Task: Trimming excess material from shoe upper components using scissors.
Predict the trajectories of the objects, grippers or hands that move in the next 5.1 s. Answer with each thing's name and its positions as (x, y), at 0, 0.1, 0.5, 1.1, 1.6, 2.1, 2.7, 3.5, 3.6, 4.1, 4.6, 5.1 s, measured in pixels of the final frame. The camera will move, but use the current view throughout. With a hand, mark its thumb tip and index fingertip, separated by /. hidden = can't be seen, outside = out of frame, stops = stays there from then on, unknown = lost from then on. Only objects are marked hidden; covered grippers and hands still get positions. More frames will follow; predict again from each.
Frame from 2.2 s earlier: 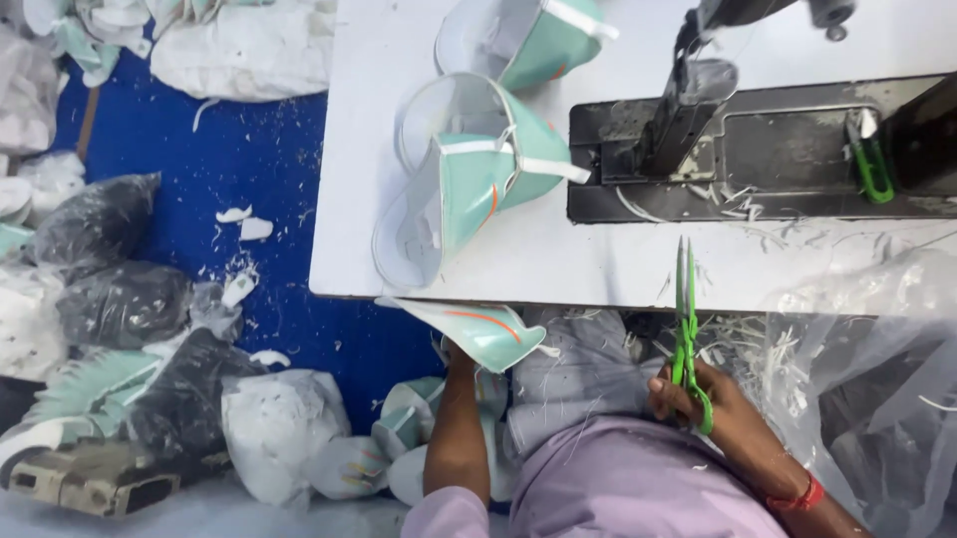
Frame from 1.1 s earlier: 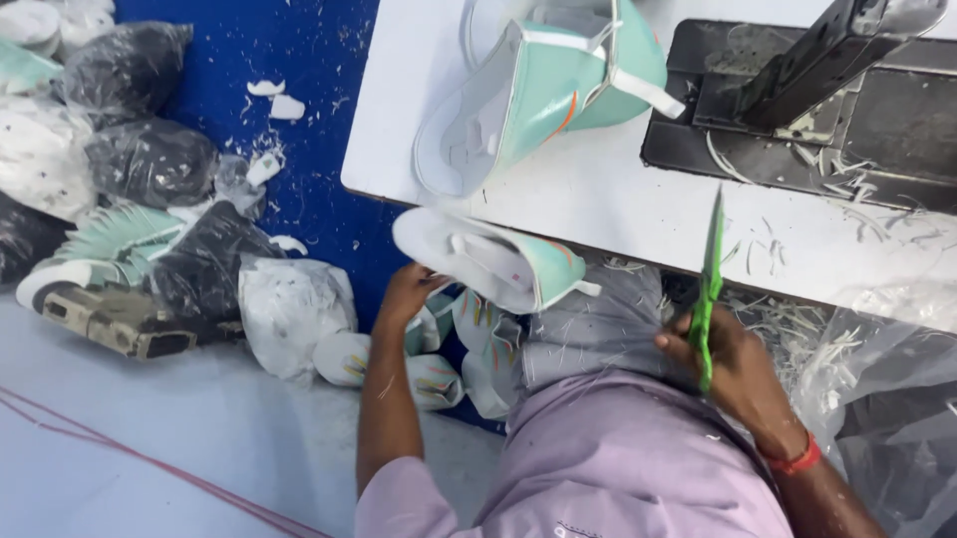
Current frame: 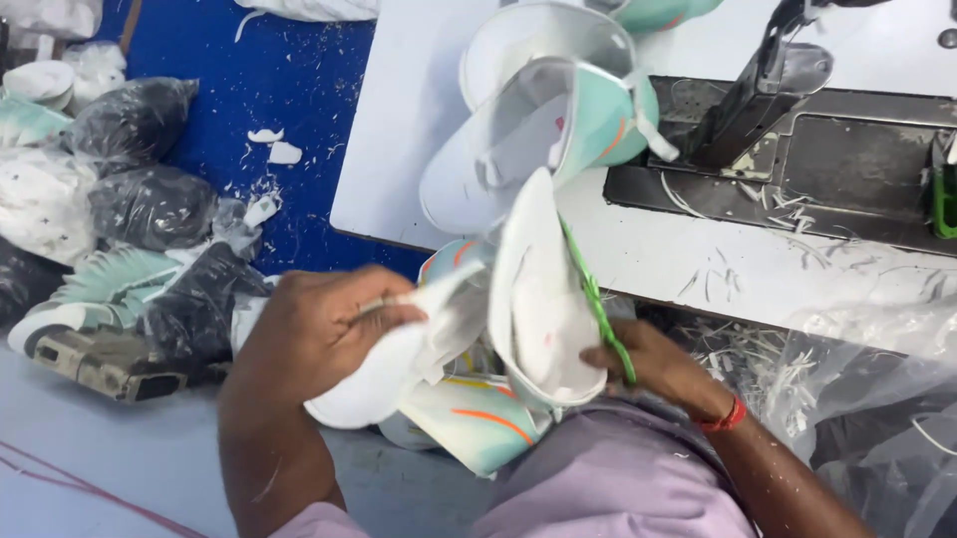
green-handled scissors: (597, 306) (606, 312) (755, 312) (816, 289) (803, 305) (704, 300) (842, 321) (629, 210) (626, 213) (636, 212) (642, 220) (686, 241)
mint and white shoe upper: (541, 299) (539, 298) (642, 261) (665, 264) (668, 274) (594, 273) (686, 275) (675, 255) (676, 257) (677, 261) (682, 267) (665, 271)
mint and white shoe upper: (426, 359) (434, 337) (524, 258) (471, 284) stops
mint and white shoe upper: hidden hidden hidden hidden (468, 301) (227, 310) (570, 106) (553, 106) stops
mint and white shoe upper: hidden hidden hidden hidden hidden hidden hidden hidden (399, 268) (397, 246) (332, 280) (602, 85)
mint and white shoe upper: (523, 146) (523, 146) (635, 88) (667, 69) stops
left hand: (419, 309)/(404, 295) (432, 270)/(413, 259) (558, 162)/(551, 159) (433, 293)/(426, 298) (485, 353)/(479, 332) (113, 374)/(67, 350) (602, 75)/(597, 19) (339, 182)/(322, 167) (350, 266)/(331, 276) (376, 251)/(402, 262) (298, 289)/(304, 290) (706, 124)/(740, 113)
right hand: (589, 347)/(586, 341) (596, 370)/(590, 361) (707, 358)/(710, 367) (761, 331)/(757, 337) (748, 347)/(752, 353) (668, 347)/(679, 352) (763, 358)/(776, 369) (622, 248)/(660, 264) (622, 249)/(660, 265) (629, 250)/(669, 270) (632, 254)/(674, 270) (656, 263)/(674, 297)

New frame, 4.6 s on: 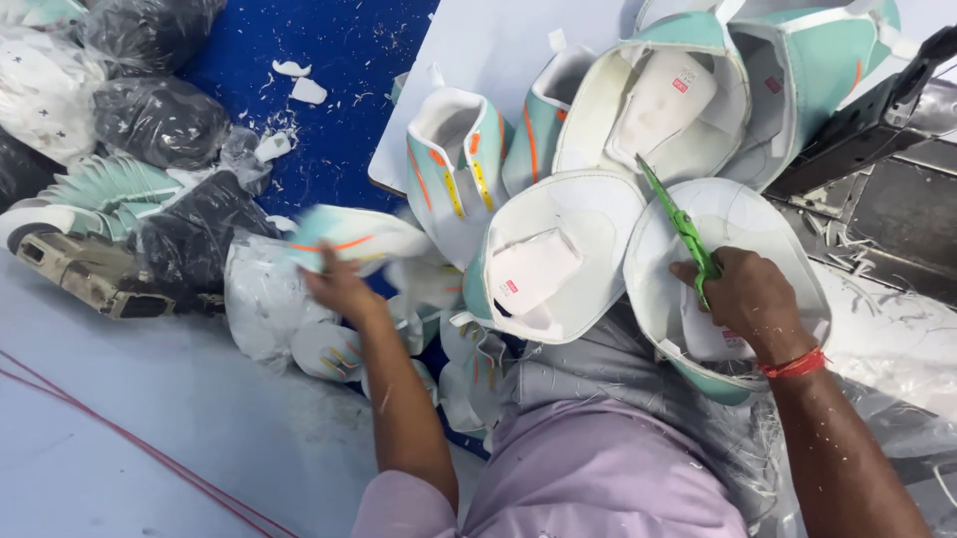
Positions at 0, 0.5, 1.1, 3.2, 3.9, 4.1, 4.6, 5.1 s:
green-handled scissors: (688, 235) (739, 262) (784, 276) (804, 260) (725, 310) (717, 306) (615, 310) (560, 292)
mint and white shoe upper: (725, 287) (724, 287) (725, 251) stops
mint and white shoe upper: (356, 239) (700, 90) (690, 52) hidden outside stops
mint and white shoe upper: hidden hidden (505, 192) (505, 192) (505, 192) (505, 192) (482, 189) (386, 140)
left hand: (318, 242)/(322, 244) (805, 147)/(844, 142) (842, 2)/(795, 31) unknown
right hand: (673, 266)/(708, 289) (705, 279)/(713, 315) (730, 296)/(721, 317) (756, 285)/(738, 317) (693, 357)/(696, 366) (681, 355)/(689, 363) (602, 372)/(611, 372) (648, 321)/(586, 371)

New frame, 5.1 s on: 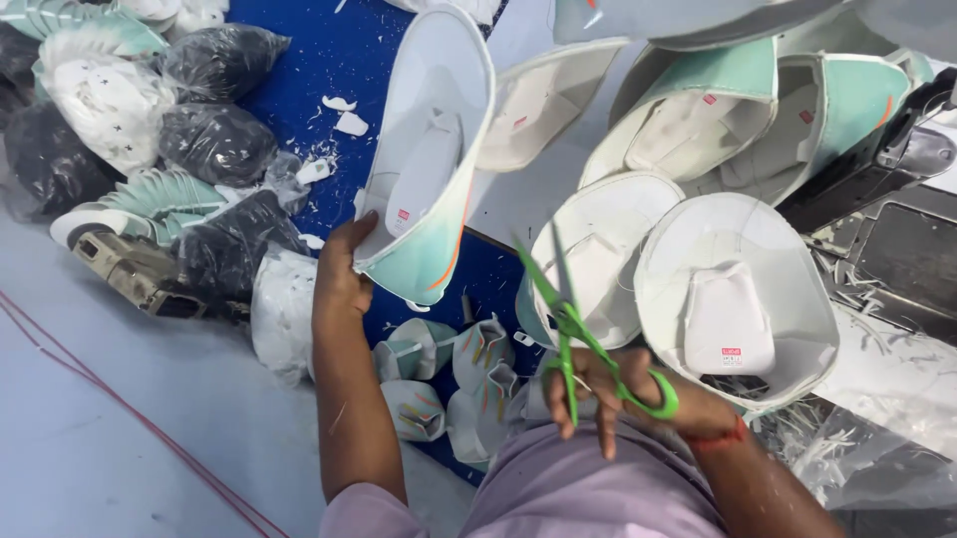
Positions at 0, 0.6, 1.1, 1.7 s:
green-handled scissors: (571, 321) (535, 225) (536, 253) (791, 331)
mint and white shoe upper: (426, 164) (408, 203) (413, 204) (498, 284)
left hand: (366, 216)/(382, 215) (354, 247)/(374, 241) (357, 250)/(372, 241) (430, 223)/(420, 194)
right hand: (656, 353)/(592, 402) (569, 256)/(548, 300) (583, 270)/(538, 323) (671, 347)/(655, 348)

